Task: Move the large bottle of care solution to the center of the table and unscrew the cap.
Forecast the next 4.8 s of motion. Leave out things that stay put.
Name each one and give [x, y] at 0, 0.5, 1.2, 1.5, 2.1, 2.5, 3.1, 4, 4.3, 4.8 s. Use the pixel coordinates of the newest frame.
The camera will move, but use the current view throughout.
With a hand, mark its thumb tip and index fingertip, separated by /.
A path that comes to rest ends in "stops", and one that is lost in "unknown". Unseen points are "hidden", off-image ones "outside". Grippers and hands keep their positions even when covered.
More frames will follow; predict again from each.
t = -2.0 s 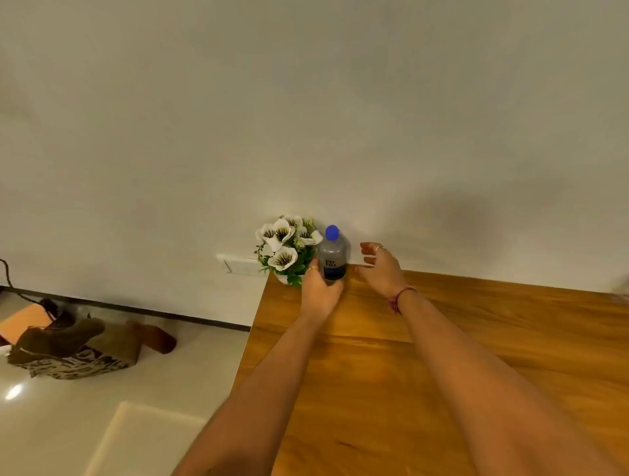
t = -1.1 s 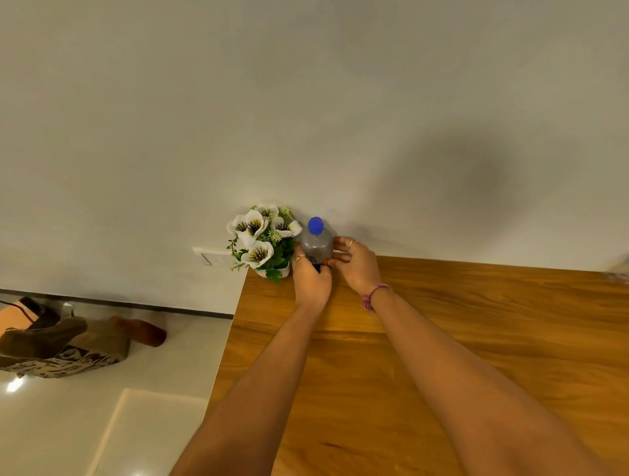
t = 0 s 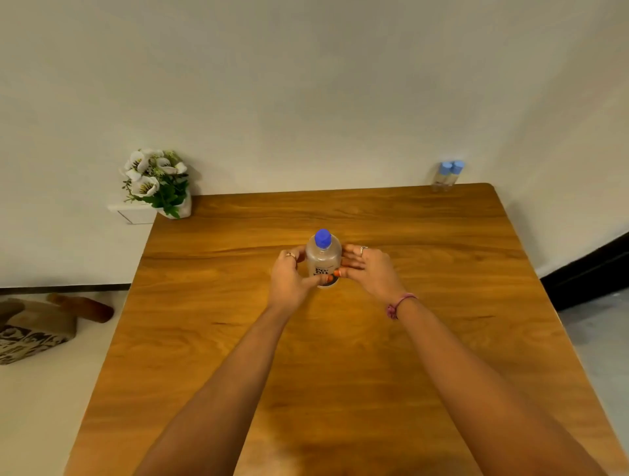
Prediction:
large clear solution bottle: [323, 260] [341, 284] [338, 295] stops
dark blue cap: [322, 238] [340, 262] [341, 278] stops
left hand: [329, 276]/[308, 247] [348, 303]/[327, 273] [347, 317]/[326, 282] [347, 317]/[325, 281] [352, 311]/[324, 268] [349, 309]/[329, 274] [348, 311]/[326, 274] stops
right hand: [337, 276]/[342, 245] [357, 301]/[359, 269] [352, 313]/[356, 280] [352, 313]/[356, 282] [357, 287]/[352, 259] [341, 282]/[326, 273] [339, 283]/[327, 273] [336, 293]/[327, 266] [324, 285]/[348, 268] [335, 301]/[335, 259]

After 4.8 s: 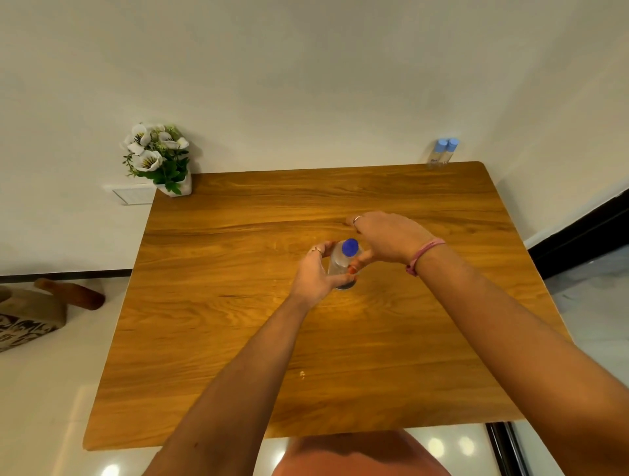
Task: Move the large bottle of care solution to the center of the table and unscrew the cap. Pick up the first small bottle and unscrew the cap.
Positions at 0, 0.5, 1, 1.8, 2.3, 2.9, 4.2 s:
dark blue cap: [350, 247] [350, 247] [370, 228] [368, 281] stops
small clear travel bottle: [434, 158] [434, 158] [434, 158] [434, 158] [434, 158] [434, 158] [381, 165]
light blue cap: [440, 145] [440, 145] [440, 145] [440, 145] [440, 145] [440, 145] [414, 132]
left hand: [356, 277]/[331, 242] [356, 278]/[333, 244] [358, 278]/[330, 237] [295, 273]/[292, 260] [319, 224]/[317, 212] [405, 158]/[403, 146] [399, 170]/[380, 146]
right hand: [346, 266]/[345, 228] [345, 265]/[337, 230] [359, 229]/[367, 229] [365, 291]/[373, 268] [414, 244]/[416, 232] [453, 145]/[461, 135] [411, 128]/[417, 129]

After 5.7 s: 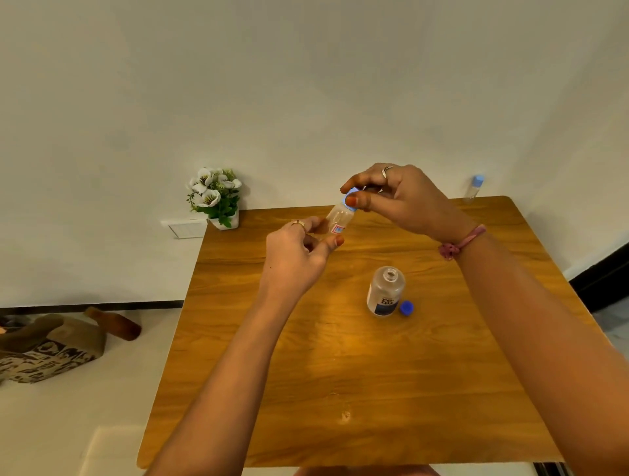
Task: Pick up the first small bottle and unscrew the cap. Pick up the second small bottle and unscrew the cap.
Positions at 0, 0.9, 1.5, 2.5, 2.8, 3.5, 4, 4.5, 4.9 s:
small clear travel bottle: [338, 220] [342, 208] [339, 213] [339, 230] [341, 275] [365, 340] stops
light blue cap: [351, 198] [356, 180] [352, 182] [390, 209] [389, 264] [387, 338] [384, 343] stops
left hand: [339, 232]/[319, 209] [343, 219]/[326, 196] [342, 224]/[322, 202] [345, 247]/[329, 228] [349, 287]/[334, 266] [367, 348]/[355, 330] [361, 355]/[351, 325] [355, 263]/[352, 257] [409, 206]/[408, 201]
right hand: [349, 198]/[343, 187] [355, 186]/[334, 143] [344, 191]/[335, 160] [380, 223]/[381, 194] [383, 275]/[390, 253] [386, 345]/[388, 327] [389, 350]/[388, 329] [437, 291]/[436, 279] [481, 198]/[486, 191]

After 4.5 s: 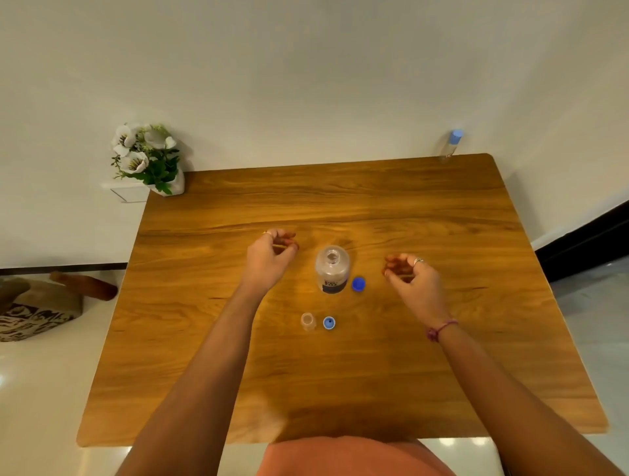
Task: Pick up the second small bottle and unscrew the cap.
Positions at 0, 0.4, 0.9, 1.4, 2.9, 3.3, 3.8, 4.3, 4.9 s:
small clear travel bottle: [448, 151] [448, 151] [425, 147] [396, 143] [247, 160] [243, 172] [242, 186] [259, 200] [320, 256]
light blue cap: [455, 136] [455, 136] [455, 135] [415, 124] [239, 114] [243, 133] [242, 146] [296, 151] [376, 234]
left hand: [295, 243]/[293, 235] [357, 177]/[356, 169] [377, 153]/[378, 146] [381, 156]/[372, 140] [249, 188]/[229, 155] [243, 204]/[223, 168] [240, 215]/[223, 178] [261, 232]/[244, 194] [329, 273]/[317, 249]
right hand: [386, 272]/[386, 259] [448, 163]/[455, 153] [452, 138]/[457, 127] [414, 121]/[414, 118] [220, 123]/[220, 69] [218, 156]/[220, 130] [218, 168]/[221, 142] [282, 177]/[272, 129] [366, 248]/[375, 223]

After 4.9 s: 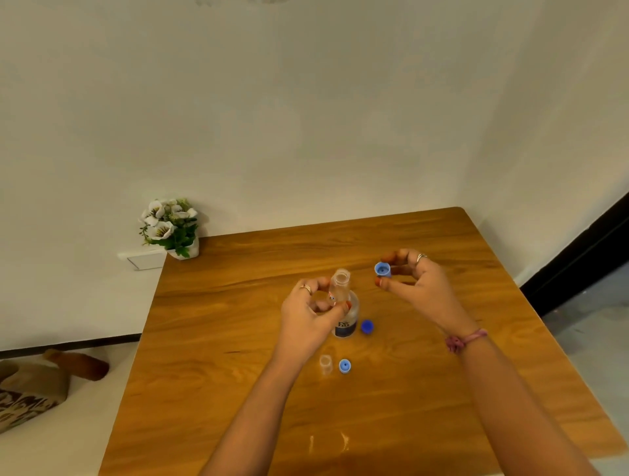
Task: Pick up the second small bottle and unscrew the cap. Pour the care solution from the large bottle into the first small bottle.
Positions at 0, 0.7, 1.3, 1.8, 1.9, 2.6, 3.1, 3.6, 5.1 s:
large clear solution bottle: [346, 317] [346, 317] [346, 317] [346, 317] [346, 317] [343, 311] [344, 310] [343, 291] [352, 78]
small clear travel bottle: [326, 365] [326, 365] [326, 365] [326, 365] [326, 365] [326, 365] [326, 363] [325, 320] [302, 124]
small clear travel bottle: [339, 290] [374, 351] [375, 358] [378, 357] [378, 357] [378, 357] [378, 357] [378, 357] hidden
light blue cap: [382, 269] [401, 339] [394, 358] [394, 359] [394, 359] [394, 359] [394, 359] [394, 359] hidden
left hand: [348, 304]/[337, 283] [386, 353]/[368, 340] [384, 361]/[363, 346] [382, 364]/[359, 340] [370, 361]/[347, 337] [331, 374]/[312, 350] [330, 370]/[315, 353] [332, 330]/[321, 316] [316, 140]/[289, 114]
right hand: [376, 280]/[381, 259] [400, 345]/[399, 324] [398, 363]/[394, 342] [406, 336]/[396, 316] [394, 325]/[387, 303] [343, 330]/[354, 292] [333, 327]/[351, 293] [333, 306]/[350, 275] [343, 109]/[354, 30]

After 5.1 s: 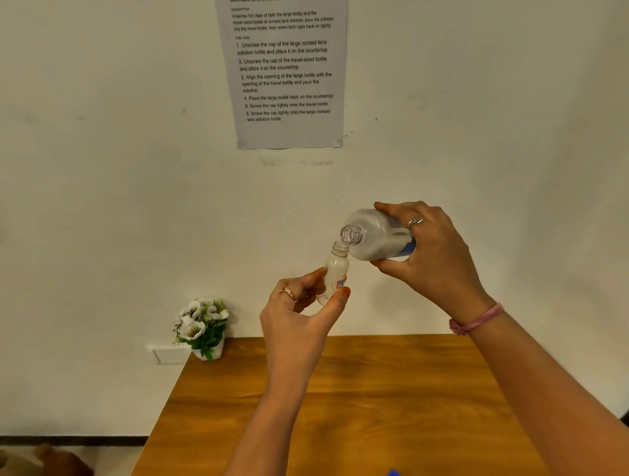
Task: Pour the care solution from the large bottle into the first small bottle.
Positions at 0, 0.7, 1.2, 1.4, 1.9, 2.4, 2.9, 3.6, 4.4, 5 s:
large clear solution bottle: [378, 236] [383, 204] [387, 197] stops
small clear travel bottle: [334, 274] [336, 248] [343, 244] stops
left hand: [346, 286]/[324, 266] [348, 263]/[326, 243] [354, 258]/[333, 239] [356, 260]/[333, 240] [357, 261]/[335, 241] stops
right hand: [370, 258]/[380, 204] [380, 226]/[388, 171] [390, 217]/[394, 161] [392, 217]/[396, 163] [394, 213]/[395, 161] stops

